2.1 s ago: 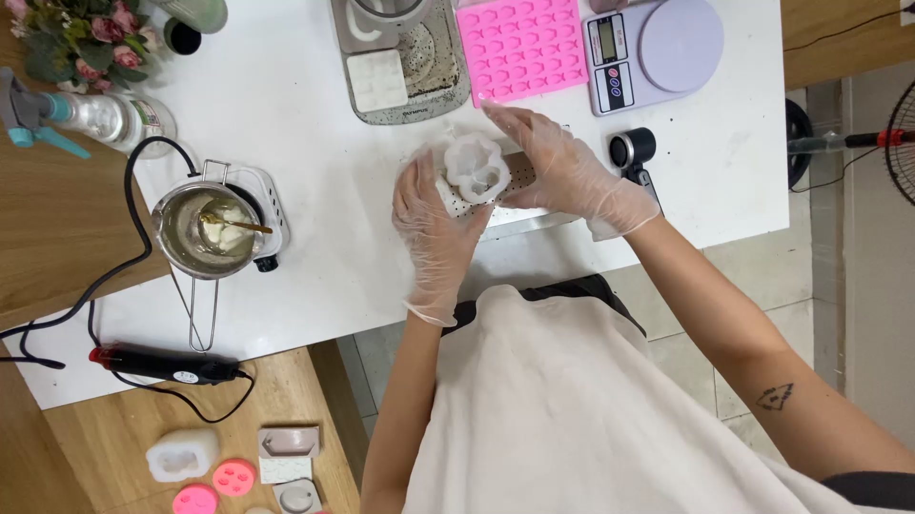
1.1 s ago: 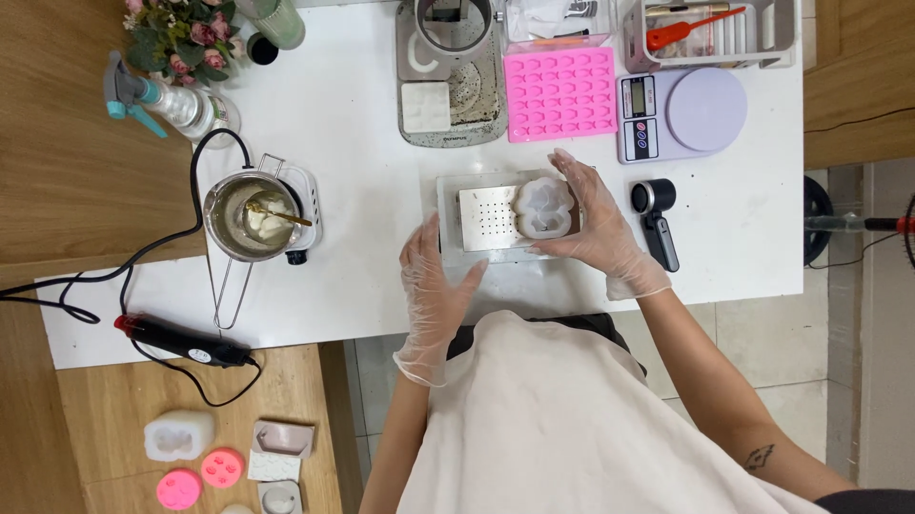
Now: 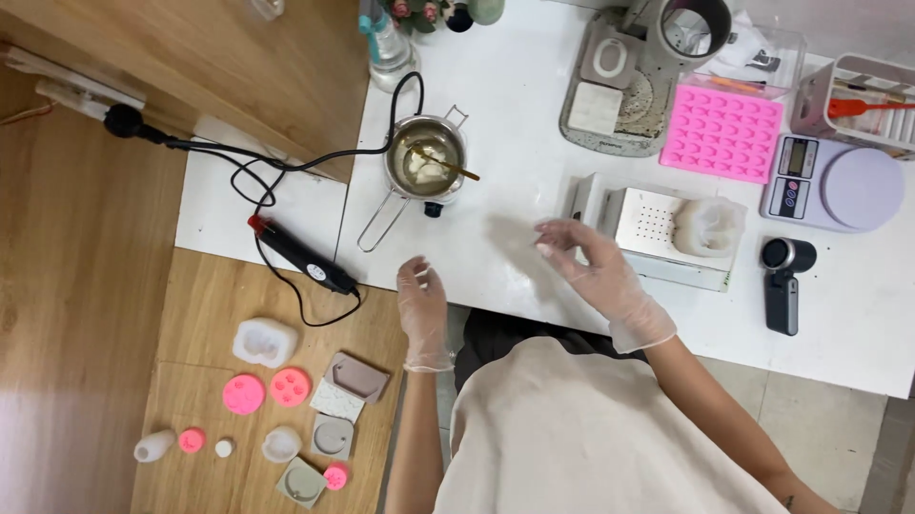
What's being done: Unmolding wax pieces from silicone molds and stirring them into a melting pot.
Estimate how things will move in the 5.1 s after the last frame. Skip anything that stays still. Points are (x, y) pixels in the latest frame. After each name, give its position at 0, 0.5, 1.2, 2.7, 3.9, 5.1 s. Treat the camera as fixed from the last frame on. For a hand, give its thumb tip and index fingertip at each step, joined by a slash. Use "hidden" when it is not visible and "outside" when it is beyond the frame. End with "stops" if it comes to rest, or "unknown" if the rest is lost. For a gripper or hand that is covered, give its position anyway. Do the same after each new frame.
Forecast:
steel melting pot with wire handle: (425, 158) (425, 158) (405, 178) (413, 214) (407, 213) (406, 214)
small white electric hot plate: (427, 180) (395, 177) (405, 195) (400, 241) stops
gold stirring spoon: (446, 164) (446, 164) (446, 164) (430, 215) stops
left hand: (431, 273)/(421, 260) (332, 177)/(339, 172) (370, 210)/(373, 210) (418, 278)/(419, 275) (408, 276)/(366, 247) (464, 247)/(467, 253)
right hand: (533, 250)/(536, 232) (464, 195)/(466, 190) (438, 173)/(444, 162) (434, 213)/(442, 220) (453, 189)/(450, 191) (459, 198)/(450, 200)

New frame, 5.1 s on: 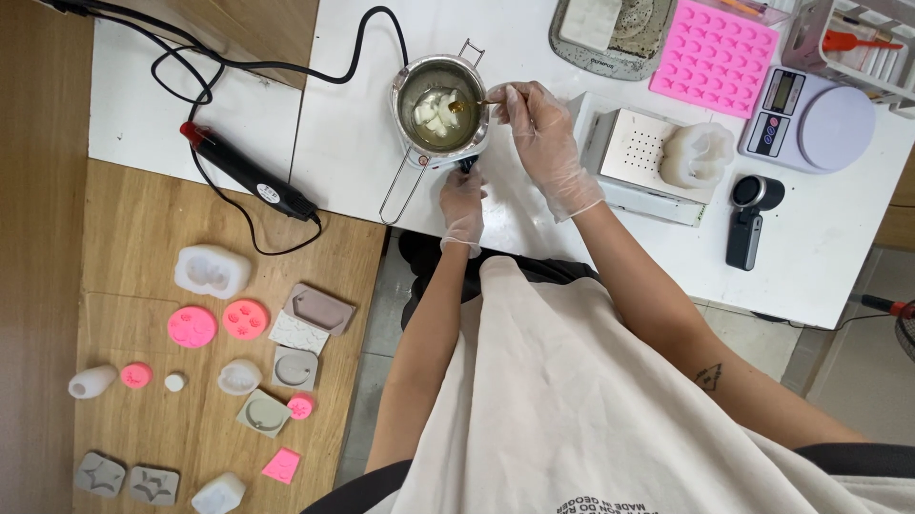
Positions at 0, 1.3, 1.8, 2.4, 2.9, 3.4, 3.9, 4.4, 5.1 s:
left hand: (476, 168)/(477, 176) (480, 165)/(477, 169) (481, 161)/(469, 170) (479, 164)/(477, 167) (479, 163)/(478, 169) (482, 162)/(470, 170) (482, 161)/(469, 168) (438, 201)/(433, 183) (412, 207)/(392, 166)
right hand: (505, 95)/(492, 96) (507, 97)/(497, 98) (504, 96)/(494, 98) (504, 98)/(493, 97) (505, 100)/(494, 99) (506, 98)/(495, 98) (506, 96)/(494, 97) (484, 94)/(477, 99) (480, 96)/(479, 107)

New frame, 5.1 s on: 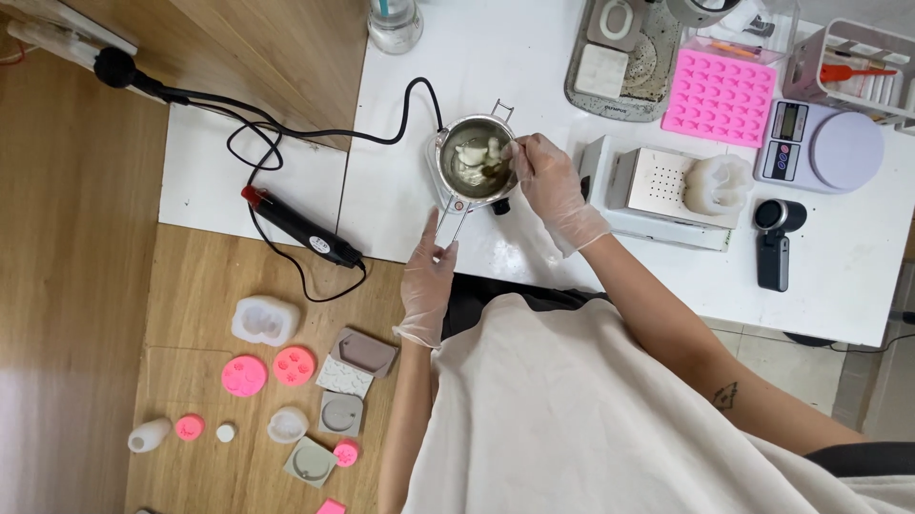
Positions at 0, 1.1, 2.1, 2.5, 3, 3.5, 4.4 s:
gold stirring spoon: (497, 164) (484, 147) (495, 168) (497, 157) (506, 150) (500, 156) (501, 156)
right hand: (516, 144)/(514, 154) (503, 137)/(498, 145) (511, 147)/(505, 156) (521, 139)/(514, 148) (527, 125)/(518, 140) (518, 140)/(514, 150) (518, 139)/(516, 144)

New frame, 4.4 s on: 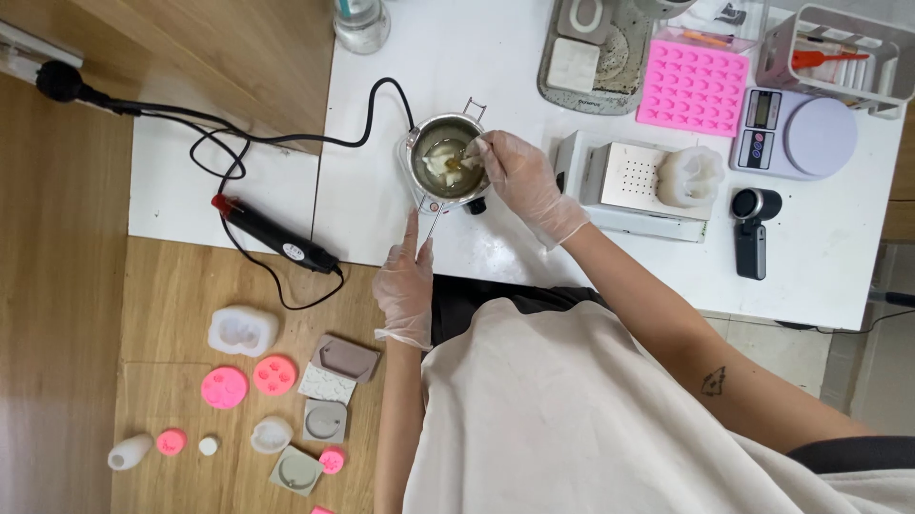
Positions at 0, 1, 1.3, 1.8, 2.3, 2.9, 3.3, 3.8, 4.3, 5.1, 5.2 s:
gold stirring spoon: (463, 160) (464, 149) (465, 154) (467, 159) (469, 163) (483, 140) (483, 148) (473, 145) (468, 151) stops
right hand: (478, 143)/(477, 147) (486, 133)/(479, 138) (486, 138)/(479, 146) (476, 162)/(476, 166) (475, 154)/(477, 152) (500, 123)/(497, 126) (493, 123)/(493, 131) (483, 136)/(486, 137) (478, 132)/(488, 143) (459, 144)/(469, 150) (473, 139)/(484, 148)

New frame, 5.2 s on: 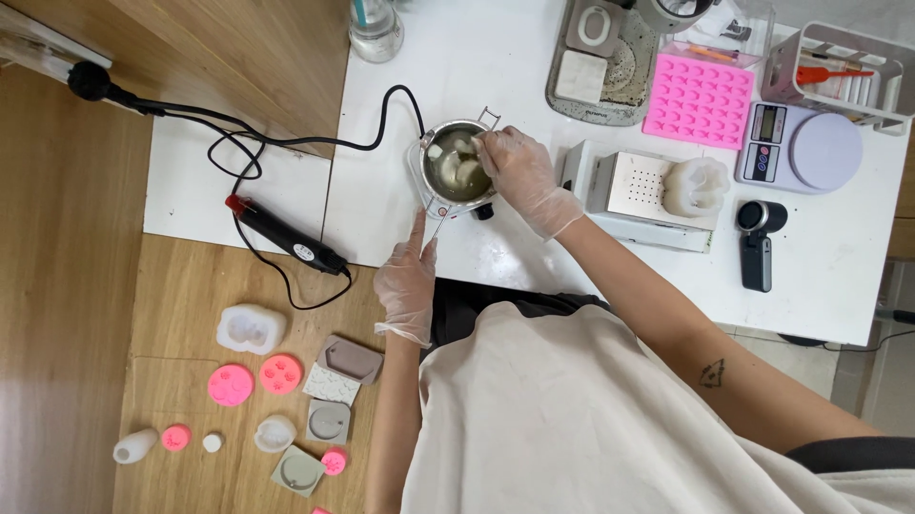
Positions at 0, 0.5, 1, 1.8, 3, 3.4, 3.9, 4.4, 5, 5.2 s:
gold stirring spoon: (469, 154) (471, 156) (463, 161) (452, 168) (469, 153) (470, 151) (475, 162) (466, 180) (465, 167) (475, 165)
right hand: (476, 141)/(487, 150) (477, 146)/(481, 152) (461, 157)/(471, 162) (458, 160)/(464, 158) (472, 142)/(481, 150) (476, 134)/(484, 142) (488, 133)/(492, 146) (490, 134)/(481, 157) (492, 138)/(483, 153) (499, 139)/(491, 132)

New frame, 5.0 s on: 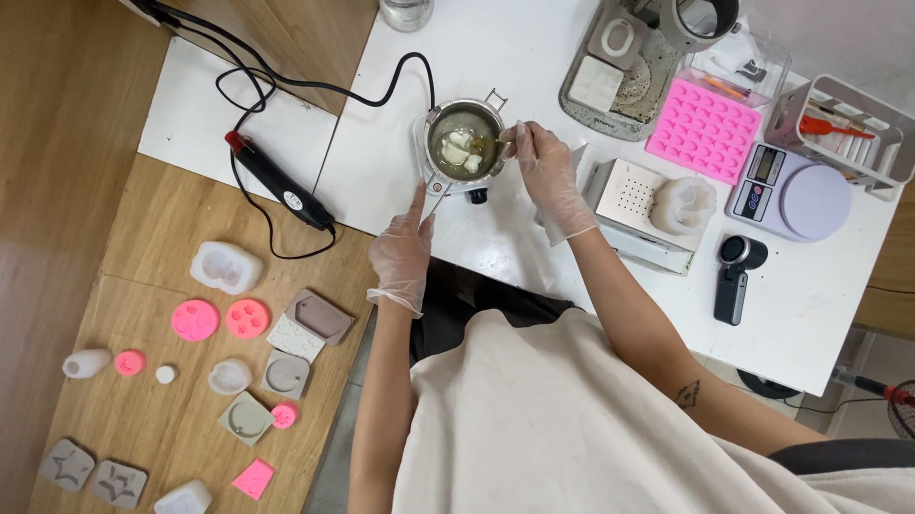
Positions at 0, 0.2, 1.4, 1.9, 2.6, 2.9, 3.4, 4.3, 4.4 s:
steel melting pot with wire handle: (466, 141) (467, 141) (504, 106) stops
gold stirring spoon: (488, 141) (497, 144) (558, 105) (558, 105) (558, 105) hidden hidden hidden hidden
taupe silicone mold with oval wax ring: (618, 39) (618, 39) (618, 39) (633, 30) (621, 25) (657, 68) (675, 63) (683, 92) (693, 87)
left hand: (431, 220)/(424, 185) (430, 219)/(423, 184) (427, 226)/(396, 196) (426, 223)/(398, 200) (462, 186)/(445, 160) (508, 114)/(526, 113) (566, 109)/(560, 132) (575, 116)/(576, 146) (583, 107)/(578, 150)
right hand: (517, 129)/(505, 143) (523, 134)/(516, 125) (652, 52)/(645, 67) (639, 61)/(641, 33) (621, 48)/(617, 47) (656, 115)/(653, 129) (673, 112)/(652, 148) (672, 147)/(653, 177) (675, 147)/(657, 180)

